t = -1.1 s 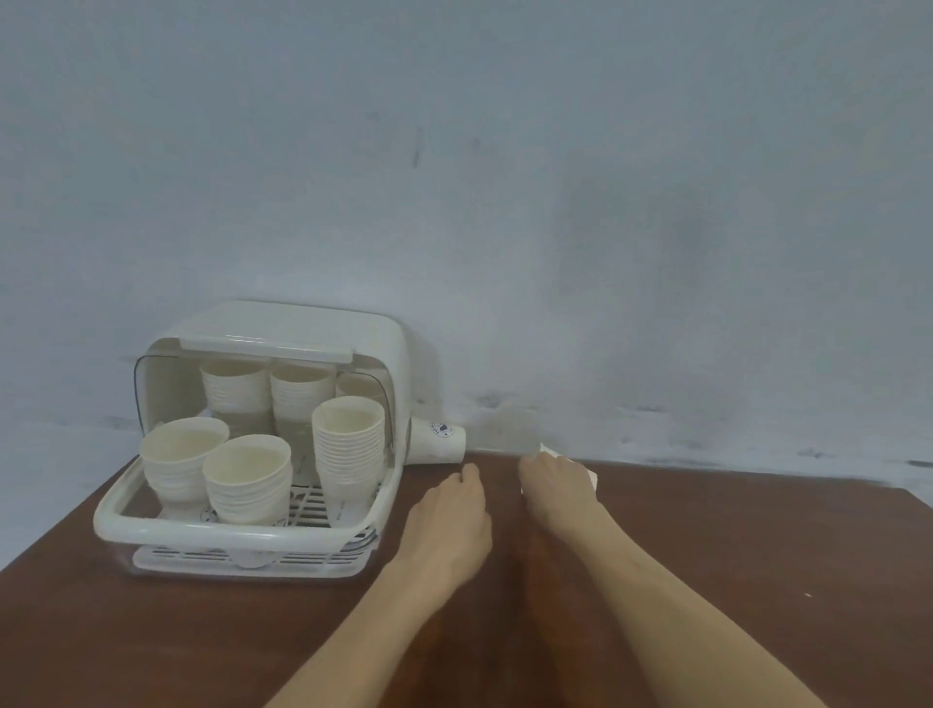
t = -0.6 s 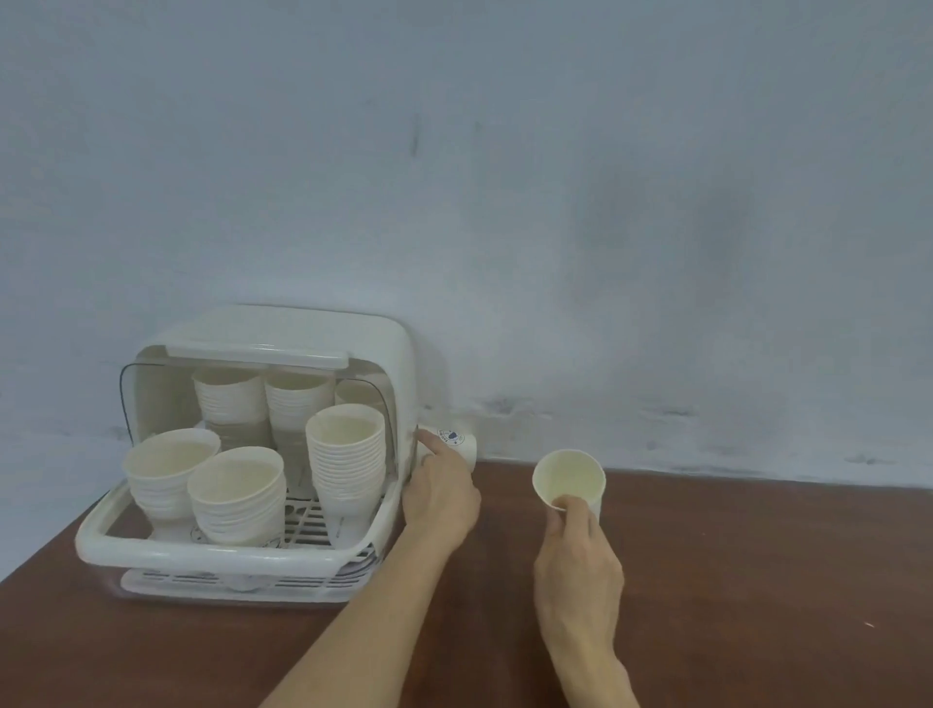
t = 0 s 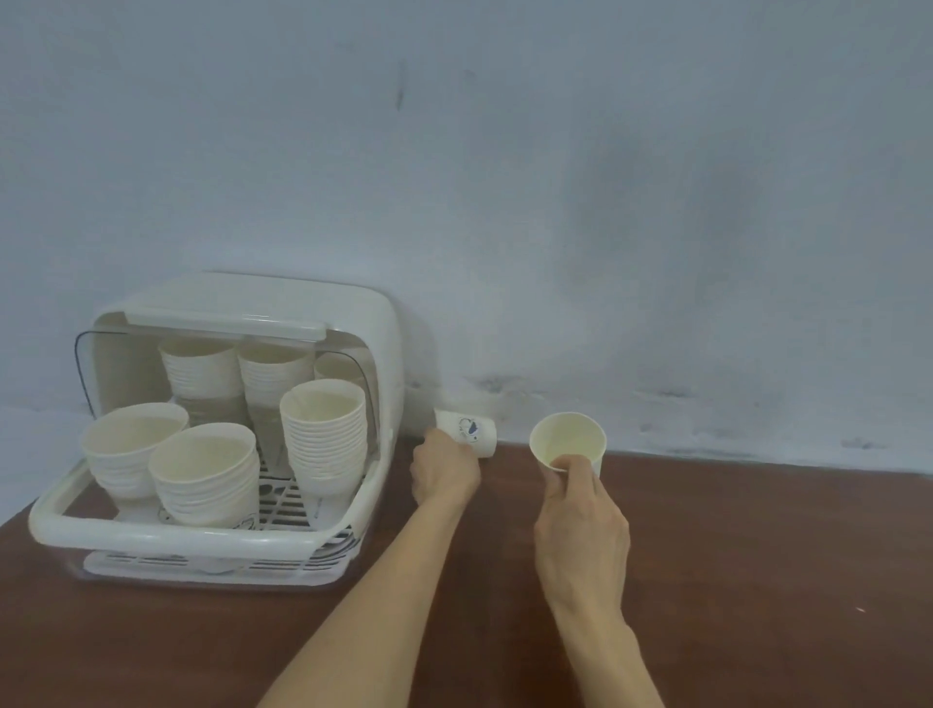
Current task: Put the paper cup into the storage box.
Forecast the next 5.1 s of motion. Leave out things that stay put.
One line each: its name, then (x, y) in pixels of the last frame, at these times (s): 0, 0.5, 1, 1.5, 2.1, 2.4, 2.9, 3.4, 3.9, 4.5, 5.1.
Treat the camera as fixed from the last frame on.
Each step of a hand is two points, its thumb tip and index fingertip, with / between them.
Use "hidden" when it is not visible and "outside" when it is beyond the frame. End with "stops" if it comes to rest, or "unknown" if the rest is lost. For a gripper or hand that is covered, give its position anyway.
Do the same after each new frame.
white paper cup: (567, 448) (566, 464) (535, 491) (439, 457) (271, 391) (174, 382) (150, 415) (171, 447) hidden hidden hidden
white paper cup with blue logo: (466, 432) (481, 434) (399, 409) (159, 369) (72, 376) (87, 404) (85, 436) (85, 431) hidden hidden hidden
clear storage box lid with white handle: (226, 328) (226, 328) (226, 328) (226, 328) (226, 328) (226, 328) (226, 328) (226, 328) (204, 324) (221, 341) (203, 325)
stack of white paper cups: (208, 483) (208, 483) (208, 483) (208, 483) (208, 483) (208, 483) (208, 483) (208, 483) (208, 483) (208, 483) (183, 471)
stack of white paper cups: (130, 457) (130, 457) (130, 457) (130, 457) (130, 457) (130, 457) (130, 457) (130, 457) (130, 457) (130, 457) (107, 448)
left hand: (458, 448)/(443, 446) (469, 439)/(463, 437) (386, 403)/(398, 406) (126, 361)/(168, 369) (53, 412)/(87, 394) (52, 432)/(92, 396) (72, 469)/(108, 435) (90, 466)/(120, 438) (86, 383)/(102, 355) (94, 351)/(128, 311) (74, 417)/(125, 356)
right hand: (554, 474)/(557, 470) (560, 477)/(561, 473) (530, 491)/(533, 496) (452, 451)/(461, 460) (263, 414)/(292, 418) (176, 393)/(204, 402) (153, 426)/(183, 440) (165, 462)/(203, 476) (253, 374)/(257, 344) (292, 374)/(310, 337) (170, 478)/(191, 453)

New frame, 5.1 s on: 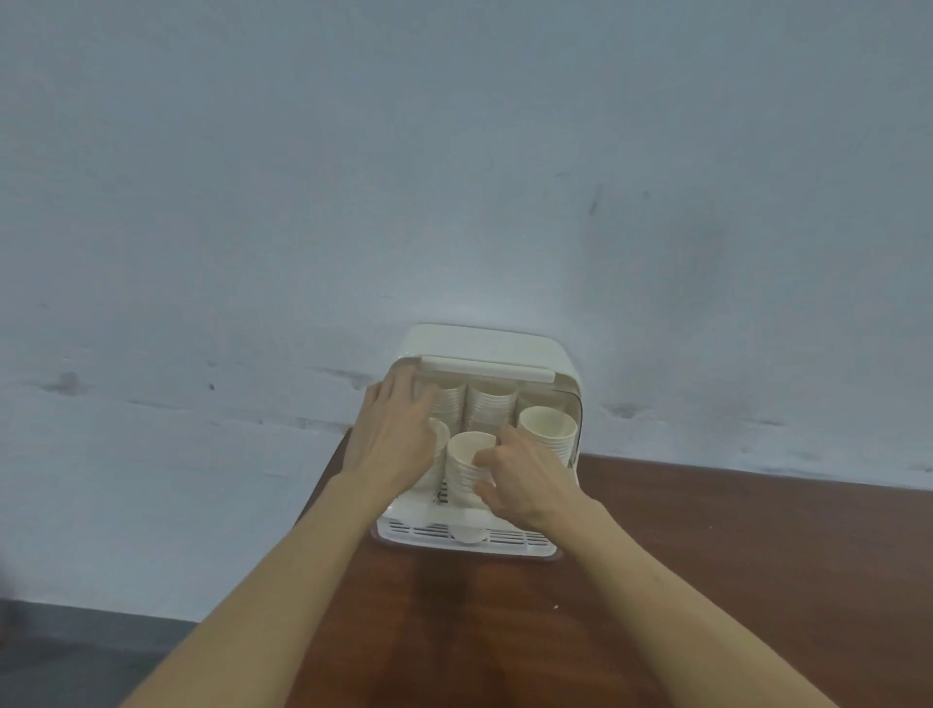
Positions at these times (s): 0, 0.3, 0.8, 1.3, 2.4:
clear storage box lid with white handle: (487, 371) (487, 371) (487, 371) (485, 390) (484, 436)
left hand: (410, 431)/(432, 390) (442, 455)/(427, 442) (441, 443)/(427, 425) (413, 401)/(424, 392) (397, 501)/(412, 493)
right hand: (477, 473)/(473, 458) (489, 468)/(487, 459) (521, 416)/(511, 392) (567, 397)/(556, 394) (564, 519)/(548, 509)

